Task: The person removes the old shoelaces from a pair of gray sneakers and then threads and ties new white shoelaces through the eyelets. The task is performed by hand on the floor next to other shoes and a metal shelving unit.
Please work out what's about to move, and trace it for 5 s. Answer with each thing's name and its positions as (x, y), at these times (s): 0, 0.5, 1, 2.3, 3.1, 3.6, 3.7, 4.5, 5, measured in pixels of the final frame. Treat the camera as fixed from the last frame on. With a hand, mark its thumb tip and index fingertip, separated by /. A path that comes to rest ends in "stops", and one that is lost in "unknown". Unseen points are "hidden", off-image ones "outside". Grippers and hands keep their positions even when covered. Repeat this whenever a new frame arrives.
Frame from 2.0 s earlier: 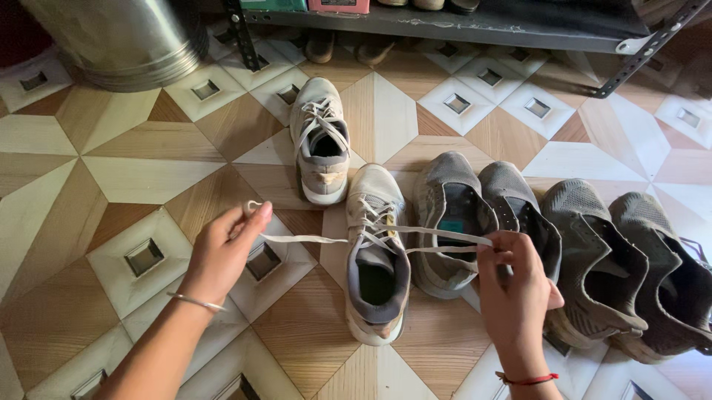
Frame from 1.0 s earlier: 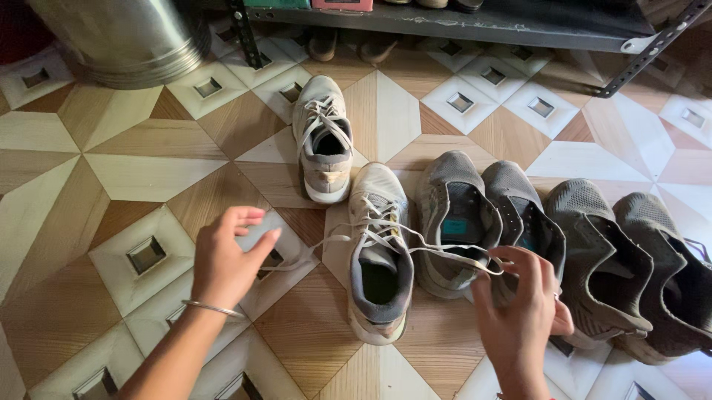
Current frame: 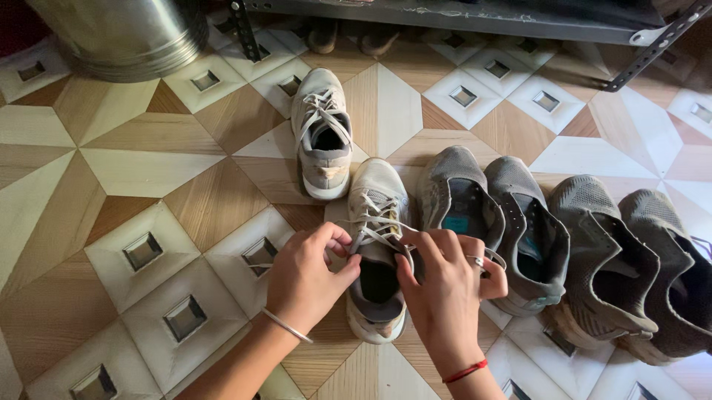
white shoelace: (380, 228) (402, 229) (413, 230) (397, 229) (378, 229) (394, 224) (394, 224) (380, 228) (365, 230)
left hand: (359, 260)/(343, 246) (387, 253)/(383, 245) (399, 256)/(394, 245) (367, 231)/(357, 230) (338, 226)/(344, 206) (387, 249)/(381, 245) (382, 246)/(380, 247) (358, 233)/(357, 237) (320, 211)/(317, 217)
right hand: (401, 261)/(405, 237) (408, 262)/(417, 262) (409, 261)/(418, 257) (409, 258)/(416, 264) stops

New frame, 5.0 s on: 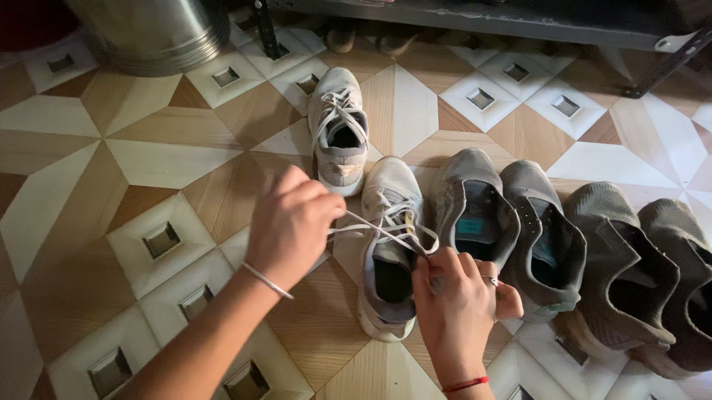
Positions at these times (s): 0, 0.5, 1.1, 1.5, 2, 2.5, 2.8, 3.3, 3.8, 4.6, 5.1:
white shoelace: (385, 229) (377, 230) (403, 220) (402, 218) (392, 214) (392, 212) (401, 219) (395, 223) (382, 231) (376, 233) (400, 226)
off-white sneaker with gray lining: (392, 249) (389, 250) (387, 255) (382, 254) (378, 249) (376, 249) (378, 247) (384, 248) (387, 253) stops
left hand: (341, 208)/(338, 213) (315, 206)/(311, 206) (408, 263)/(405, 249) (399, 254)/(396, 248) (395, 250)/(394, 243) (395, 252)/(394, 245) (396, 249)/(392, 244) (385, 250)/(378, 244) (354, 255)/(347, 249) (333, 234)/(327, 235) (389, 254)/(388, 234)

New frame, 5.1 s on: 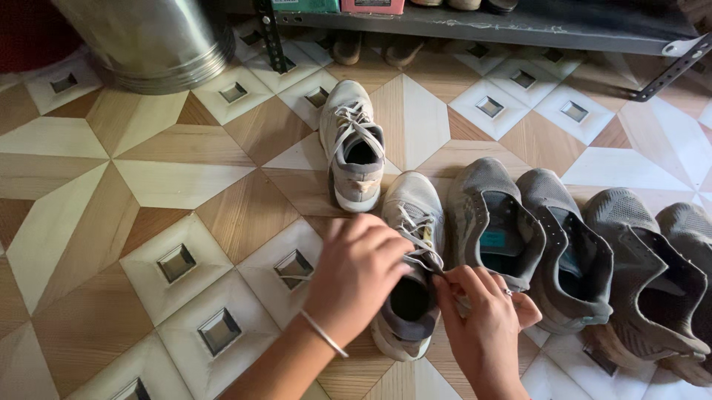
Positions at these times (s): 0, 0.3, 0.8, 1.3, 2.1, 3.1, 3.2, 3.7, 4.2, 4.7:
white shoelace: (418, 239) (423, 234) (424, 237) (422, 237) (414, 249) (405, 250) (405, 248) (423, 234) (425, 235) (417, 239)
left hand: (410, 268)/(409, 248) (426, 271)/(427, 267) (424, 270)/(421, 270) (423, 268)/(419, 269) (395, 266)/(387, 266) (332, 242)/(323, 241) (353, 250)/(343, 239) (427, 283)/(420, 268) (420, 269)/(417, 270) (411, 269)/(402, 271)

